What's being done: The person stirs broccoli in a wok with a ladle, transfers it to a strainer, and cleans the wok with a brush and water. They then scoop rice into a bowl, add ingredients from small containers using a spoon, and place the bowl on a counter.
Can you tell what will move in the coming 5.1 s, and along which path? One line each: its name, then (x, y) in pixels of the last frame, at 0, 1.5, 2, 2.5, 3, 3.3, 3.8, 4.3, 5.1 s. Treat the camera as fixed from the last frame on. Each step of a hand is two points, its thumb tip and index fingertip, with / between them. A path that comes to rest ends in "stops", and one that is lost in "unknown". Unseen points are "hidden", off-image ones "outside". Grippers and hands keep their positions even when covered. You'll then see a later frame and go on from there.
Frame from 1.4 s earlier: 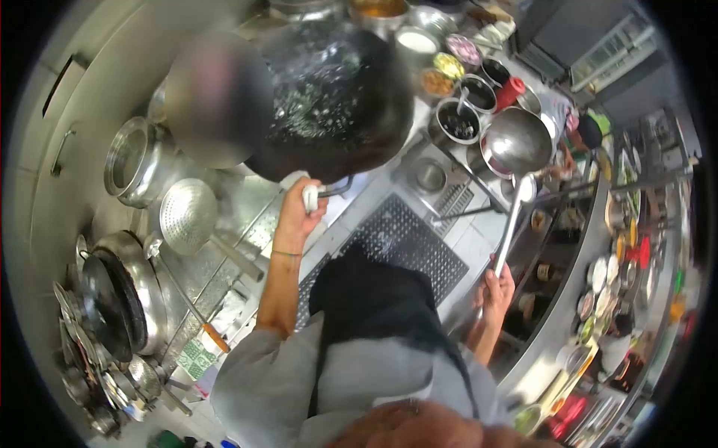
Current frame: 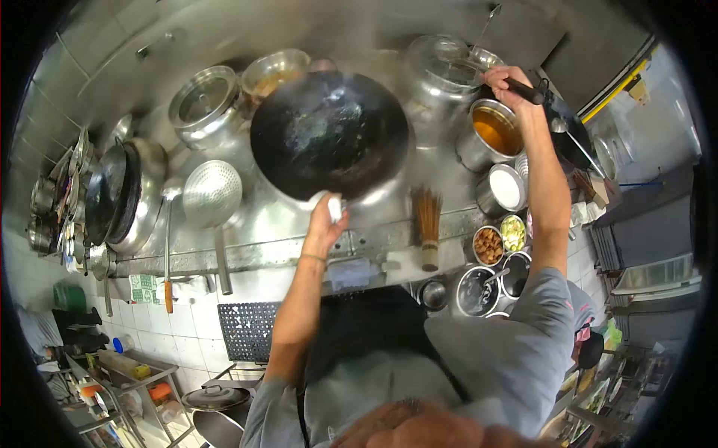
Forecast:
black wok: (329, 137) (323, 139) (312, 136) (319, 134) (320, 134) (320, 136) (320, 137) (323, 135) (326, 133)
long steel ladle: (482, 69) (412, 196) stops
bamboo wok brush: (427, 226) (423, 212) (324, 162) (311, 122) (280, 140) (280, 109) (244, 104) (319, 112) (364, 105)
small white cloth: (330, 206) (283, 259) (312, 212) (325, 201) stops
left hand: (336, 193)/(335, 198) (291, 252)/(297, 250) (289, 197)/(318, 199) (326, 187)/(330, 193) stops
right hand: (493, 68)/(491, 69) (417, 251)/(434, 232) (360, 176)/(345, 158) (322, 137)/(324, 122) (301, 163)/(299, 148) (296, 131)/(299, 114) (257, 130)/(259, 108) (330, 133)/(334, 121) (373, 123)/(377, 120)

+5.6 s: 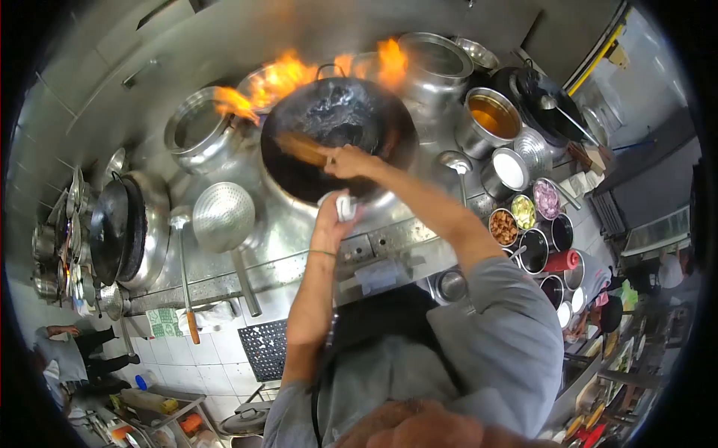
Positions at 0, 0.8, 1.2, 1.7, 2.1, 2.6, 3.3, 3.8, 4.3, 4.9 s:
black wok: (338, 140) (329, 139) (349, 121) (328, 143) (336, 144) (337, 138) stops
bamboo wok brush: (305, 149) (460, 152) (427, 95) (431, 143) (343, 93) (349, 117) (393, 83) (352, 134) (436, 201) (444, 206)
small white cloth: (342, 206) (328, 222) (341, 214) (322, 223) (332, 207) (334, 205) (312, 276) (321, 278) hidden hidden
left hand: (342, 190)/(344, 195) (333, 211)/(331, 213) (347, 208)/(326, 194) (328, 214)/(325, 213) (332, 193)/(336, 198) (334, 192)/(337, 196) (325, 279)/(306, 270) (335, 281)/(311, 270) (361, 206)/(354, 189) (254, 256)/(235, 245)
right hand: (328, 169)/(320, 150) (471, 188)/(480, 172) (431, 129)/(444, 111) (437, 175)/(448, 152) (345, 120)/(359, 102) (359, 141)/(365, 125) (397, 112)/(396, 96) (376, 143)/(368, 127) (447, 233)/(455, 212) (459, 253)/(468, 238)

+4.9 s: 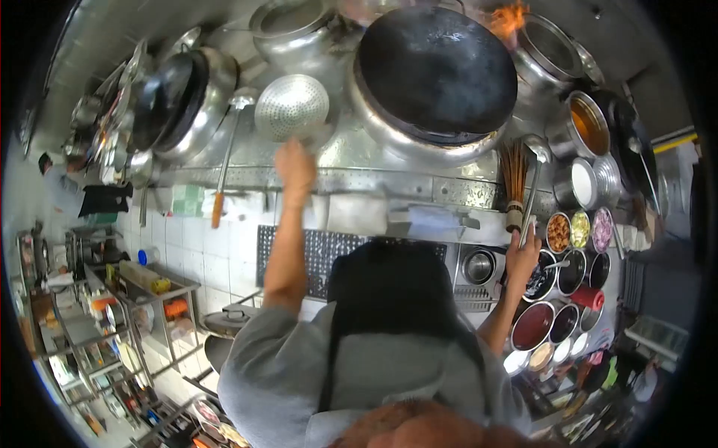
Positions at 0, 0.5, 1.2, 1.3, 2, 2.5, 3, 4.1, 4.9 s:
steel bowl of white rice: hidden hidden outside outside outside outside (498, 391) (516, 382) (514, 377)
small metal spoon: hidden hidden (520, 363) (520, 363) (520, 363) (520, 363) (520, 363) (529, 394) (527, 385)
left hand: (313, 154)/(297, 136) (313, 195)/(310, 198) (505, 357)/(519, 346) (482, 410)/(494, 405) (444, 442)/(444, 439) (467, 426)/(473, 420) (466, 362)/(478, 352) (487, 356)/(490, 349) (482, 352)/(487, 343)
right hand: (516, 234)/(530, 224) (437, 303)/(446, 300) (413, 385)/(422, 382) (421, 401)/(426, 400) outside (446, 443)/(457, 437) (511, 389)/(528, 386) (536, 411)/(535, 405) (535, 402)/(532, 396)

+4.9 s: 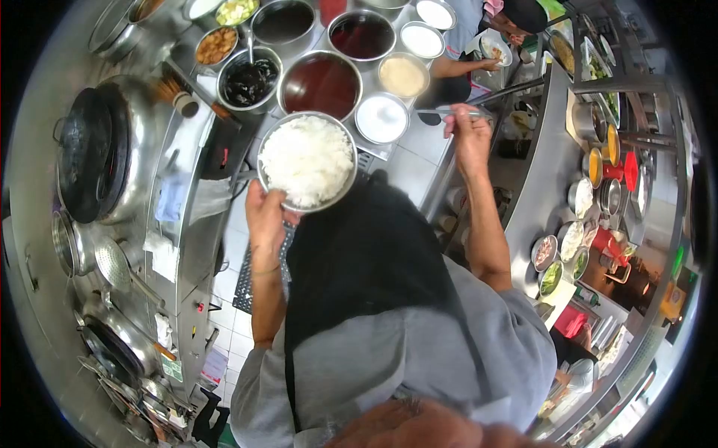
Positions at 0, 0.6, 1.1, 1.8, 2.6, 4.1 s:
steel bowl of white rice: (307, 161) (312, 159) (353, 149) (360, 123) (350, 123) (353, 122)
small metal spoon: (432, 111) (411, 117) (445, 78) (448, 83) (444, 80) (435, 78)
left hand: (281, 191)/(280, 178) (284, 186)/(284, 173) (317, 171)/(318, 158) (326, 142)/(328, 134) (315, 149)/(316, 139) (318, 144)/(318, 133)
right hand: (462, 107)/(450, 108) (434, 112)/(427, 114) (471, 80)/(465, 79) (489, 81)/(477, 78) (479, 84)/(471, 81) (461, 76)/(454, 76)

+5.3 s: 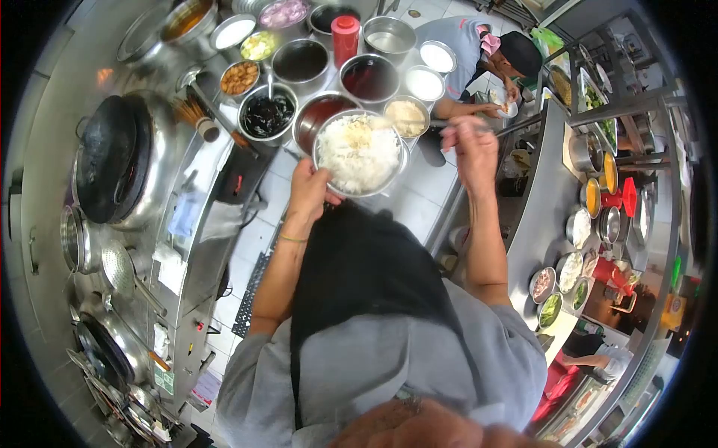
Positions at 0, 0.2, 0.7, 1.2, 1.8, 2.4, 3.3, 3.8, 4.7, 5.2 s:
steel bowl of white rice: (358, 152) (356, 149) (346, 146) (337, 147) (329, 151) (367, 127) (382, 117) (387, 110) (368, 129) (382, 118)
small metal spoon: (432, 124) (423, 129) (409, 145) (405, 125) (469, 87) (460, 84) (445, 91) (463, 81) (449, 92) (476, 88)
left hand: (328, 173)/(329, 165) (324, 172)/(328, 161) (315, 171)/(317, 160) (307, 174)/(311, 162) (300, 181)/(300, 166) (335, 150)/(335, 140) (349, 140)/(347, 132) (357, 130)/(357, 122) (336, 154)/(335, 145) (351, 138)/(351, 129)
right hand: (460, 126)/(450, 123) (444, 147)/(437, 137) (423, 155)/(417, 151) (415, 151)/(415, 146) (490, 87)/(486, 97) (485, 89)/(477, 98) (468, 89)/(464, 99) (488, 84)/(484, 93) (471, 92)/(465, 100) (499, 90)/(491, 97)

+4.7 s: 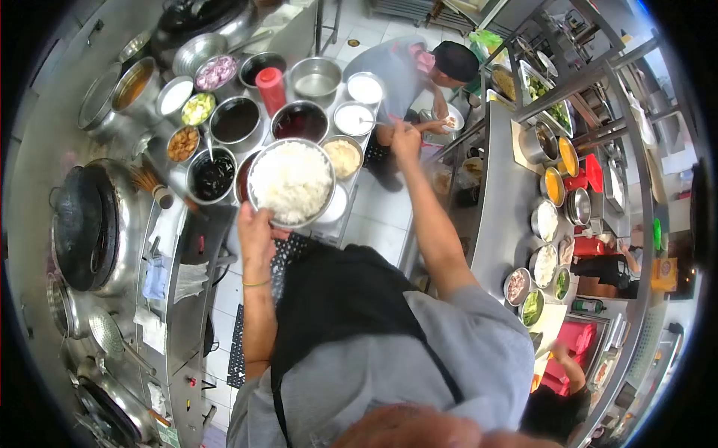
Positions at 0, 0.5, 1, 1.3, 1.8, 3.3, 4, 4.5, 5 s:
steel bowl of white rice: (291, 183) (304, 168) (304, 169) (292, 181) (301, 191) (101, 342) stops
small metal spoon: (376, 123) (394, 115) (388, 108) (385, 119) (387, 117) hidden hidden hidden hidden
left hand: (270, 210)/(268, 202) (282, 191)/(282, 183) (281, 193)/(281, 184) (269, 210)/(268, 200) (281, 220)/(279, 209) (114, 356)/(113, 353) (149, 387)/(150, 385) (306, 409)/(307, 407) (340, 389)/(340, 390)
right hand: (397, 118)/(394, 127) (418, 111)/(411, 121) (416, 114)/(413, 119) (407, 120)/(406, 126) (409, 113)/(404, 122) (246, 275)/(246, 271) (190, 314)/(190, 306) (169, 404)/(175, 400) outside/(245, 438)

